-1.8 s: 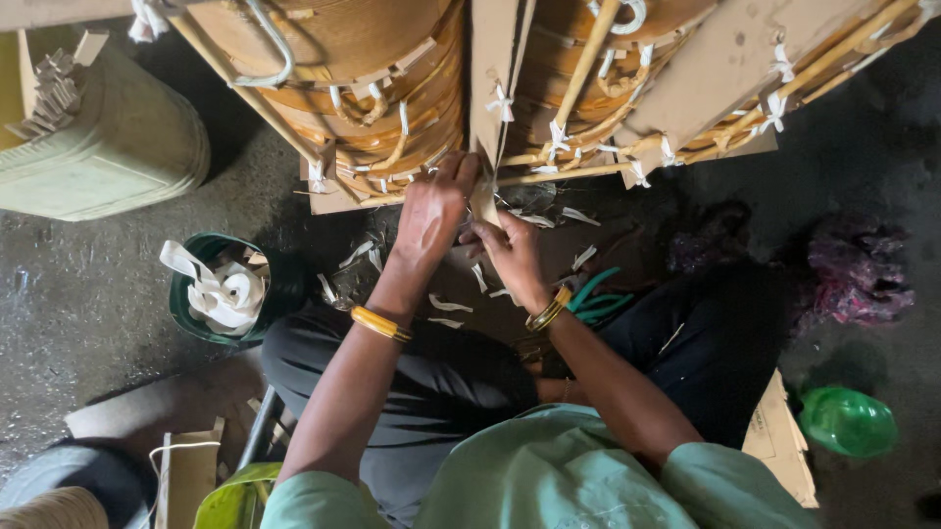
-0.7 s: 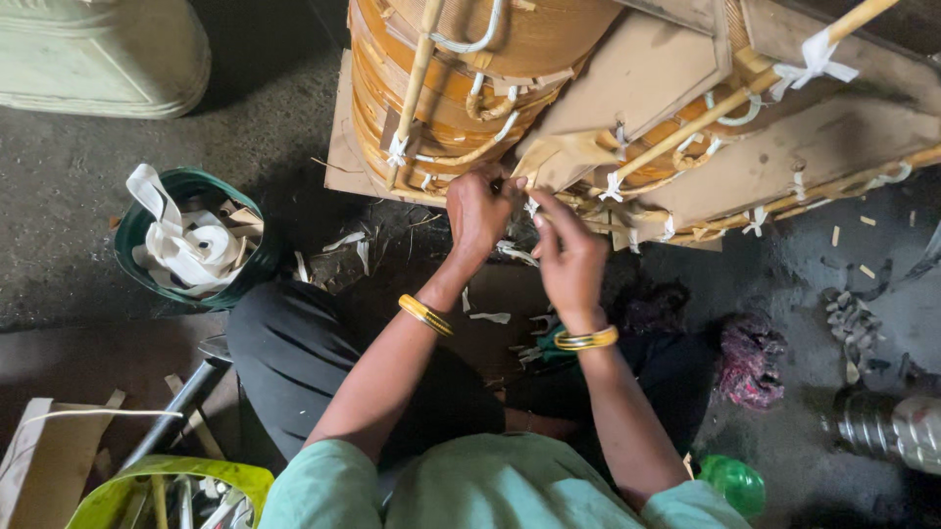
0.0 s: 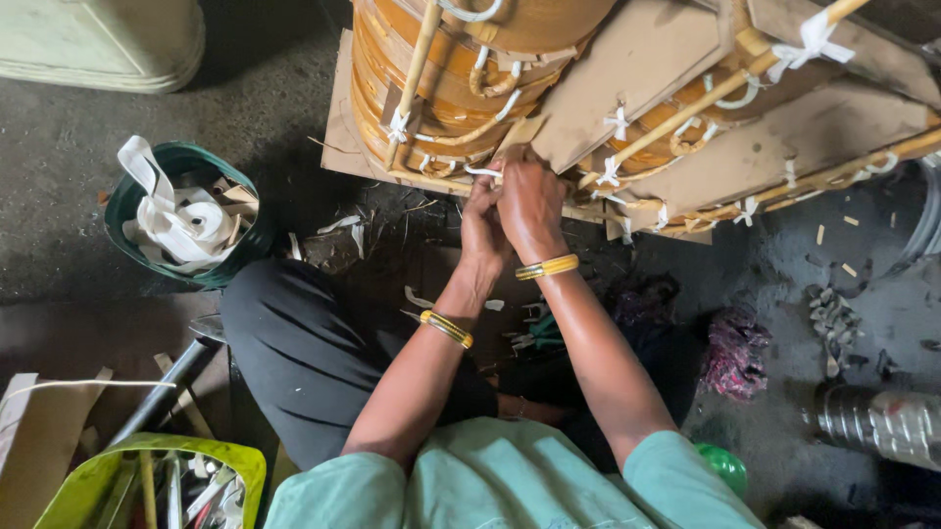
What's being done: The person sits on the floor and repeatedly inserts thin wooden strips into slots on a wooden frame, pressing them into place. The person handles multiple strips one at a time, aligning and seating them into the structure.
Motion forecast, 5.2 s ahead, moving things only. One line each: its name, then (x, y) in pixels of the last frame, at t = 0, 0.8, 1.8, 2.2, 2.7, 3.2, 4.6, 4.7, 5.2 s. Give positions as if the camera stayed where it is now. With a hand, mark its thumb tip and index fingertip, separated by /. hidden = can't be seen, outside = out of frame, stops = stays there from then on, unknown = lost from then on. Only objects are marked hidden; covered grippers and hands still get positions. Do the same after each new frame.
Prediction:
short tan paper strip: (519, 137) (505, 223) (532, 128) (518, 137) (491, 205) (507, 163) (507, 221) (499, 216) (488, 165)
left hand: (498, 198)/(498, 178) (496, 178)/(506, 193) (495, 157)/(499, 162) (504, 191)/(512, 187) (491, 167)/(504, 170) (497, 167)/(500, 168) (508, 192)/(509, 211) (497, 195)/(506, 210) (492, 198)/(491, 172)

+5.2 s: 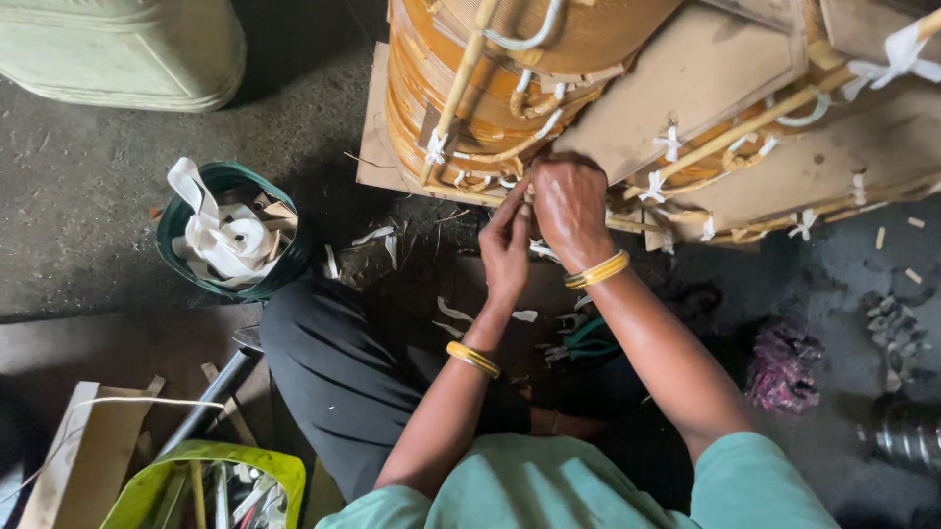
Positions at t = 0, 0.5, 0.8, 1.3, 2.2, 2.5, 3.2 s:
short tan paper strip: (522, 172) (532, 199) (521, 199) (523, 197) (533, 188) (537, 184) (547, 177)
left hand: (526, 206)/(525, 179) (518, 193)/(525, 193) (512, 178)/(521, 188) (521, 196)/(531, 178) (519, 216)/(524, 197) (536, 201)/(536, 183) (532, 185)/(537, 187)
right hand: (540, 182)/(543, 182) (735, 387)/(749, 378) (739, 474)/(779, 481) (763, 496)/(801, 503) (533, 227)/(528, 211) (543, 195)/(531, 190) (545, 213)/(534, 187)

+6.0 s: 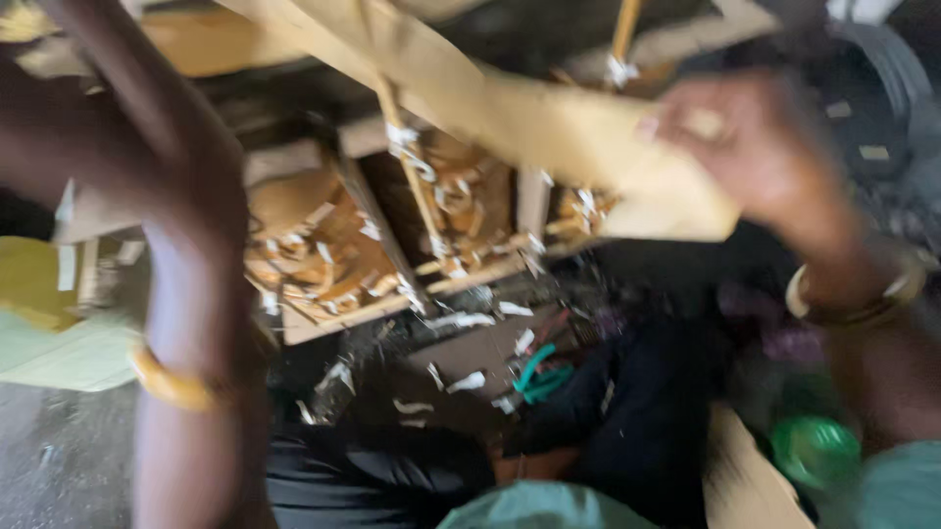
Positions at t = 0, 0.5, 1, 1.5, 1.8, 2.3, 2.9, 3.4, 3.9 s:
long tan paper strip: (529, 125) (581, 355) (562, 393) (610, 390) (615, 383) (628, 377) (657, 392) (661, 406) (652, 412)
torn tan paper offcut: hidden hidden hidden hidden hidden (495, 431) (425, 409) stops
left hand: outside (523, 385)/(546, 344) (563, 383)/(565, 372) (551, 386)/(554, 379) (550, 379)/(554, 373) (526, 358)/(531, 354) (576, 398)/(580, 379) (563, 388)/(576, 385) (557, 405)/(566, 399)
right hand: (654, 132)/(650, 118) (616, 377)/(605, 340) (648, 412)/(635, 379) (738, 371)/(737, 367) (748, 359)/(743, 355) (739, 378)/(730, 375) (746, 390)/(738, 389) (770, 421)/(763, 412) (751, 419)/(749, 417)

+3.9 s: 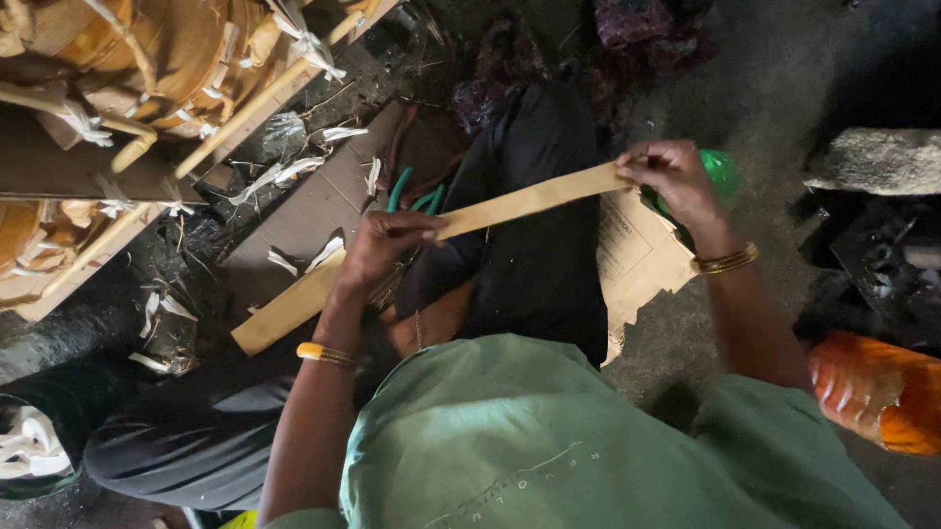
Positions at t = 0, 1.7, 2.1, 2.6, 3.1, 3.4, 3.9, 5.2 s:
long tan paper strip: (529, 200) (325, 301) (251, 323) (135, 420) (12, 339) outside outside outside
left hand: (427, 237)/(436, 225) (297, 322)/(303, 307) (160, 269)/(156, 232) (31, 344)/(9, 297) outside outside outside outside

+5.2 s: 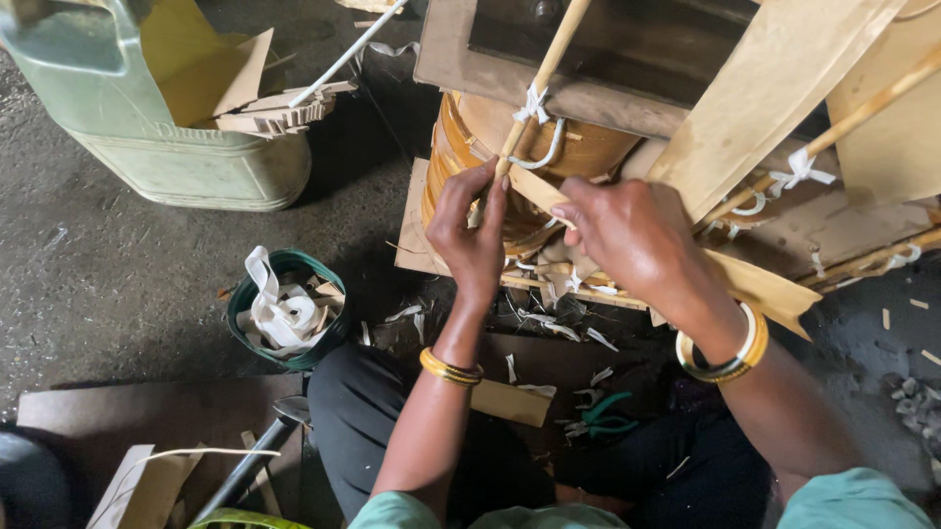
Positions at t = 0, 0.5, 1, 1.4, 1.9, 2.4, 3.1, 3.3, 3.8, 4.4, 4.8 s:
long tan paper strip: (691, 264) (627, 255) (531, 257) (445, 260) (383, 91) (416, 86) (541, 178) (546, 194) (534, 194) (621, 266) (523, 289)
left hand: (500, 184)/(491, 165) (508, 194)/(492, 184) (491, 173)/(472, 178) (491, 179)/(487, 155) (503, 164)/(509, 158) (498, 158)/(505, 153) (498, 158)/(496, 150) (501, 158)/(501, 152) (503, 157)/(509, 152) (504, 162)/(510, 143) (496, 188)/(495, 182)
right hand: (556, 217)/(571, 217) (461, 171)/(480, 183) (537, 174)/(534, 163) (528, 153)/(528, 137) (525, 182)/(518, 136) (521, 207)/(501, 124) (545, 222)/(560, 189) (542, 282)/(559, 232) (527, 211)/(557, 170) (563, 233)/(574, 243) (457, 184)/(473, 203)

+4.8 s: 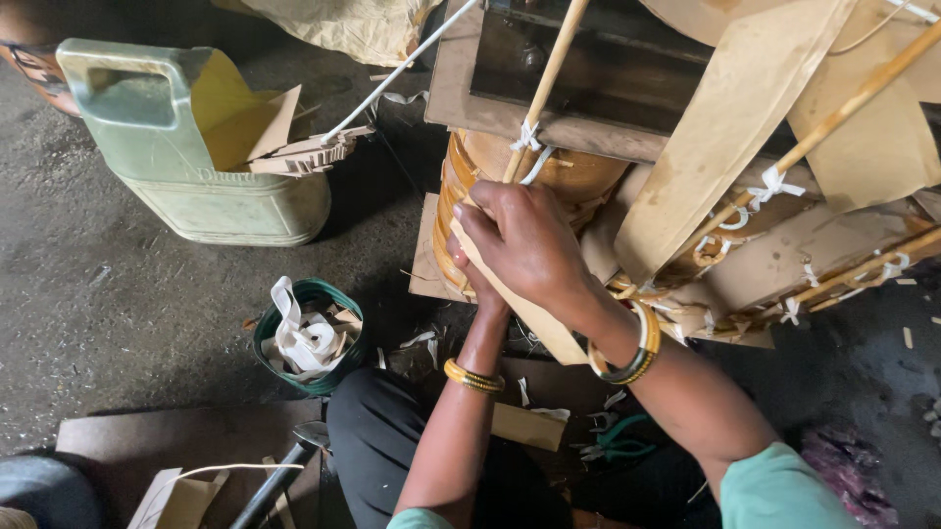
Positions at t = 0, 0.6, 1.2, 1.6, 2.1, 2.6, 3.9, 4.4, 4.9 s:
long tan paper strip: (526, 306) (382, 255) (345, 166) (360, 183) (406, 65) (517, 175) (549, 188) (560, 209) (474, 279)
left hand: (499, 215)/(498, 210) (493, 191)/(496, 189) (492, 190)/(495, 197) (492, 189)/(486, 186) (505, 181)/(507, 182) (507, 177)/(518, 171) (517, 172)/(513, 143) (517, 175)/(509, 149) (487, 221)/(498, 202)
right hand: (461, 208)/(476, 225) (540, 203)/(534, 178) (521, 227)/(528, 200) (521, 220)/(529, 197) (535, 222)/(530, 196) (529, 201)/(521, 151) (563, 240)/(574, 195) (590, 252)/(607, 241) (448, 245)/(467, 261)

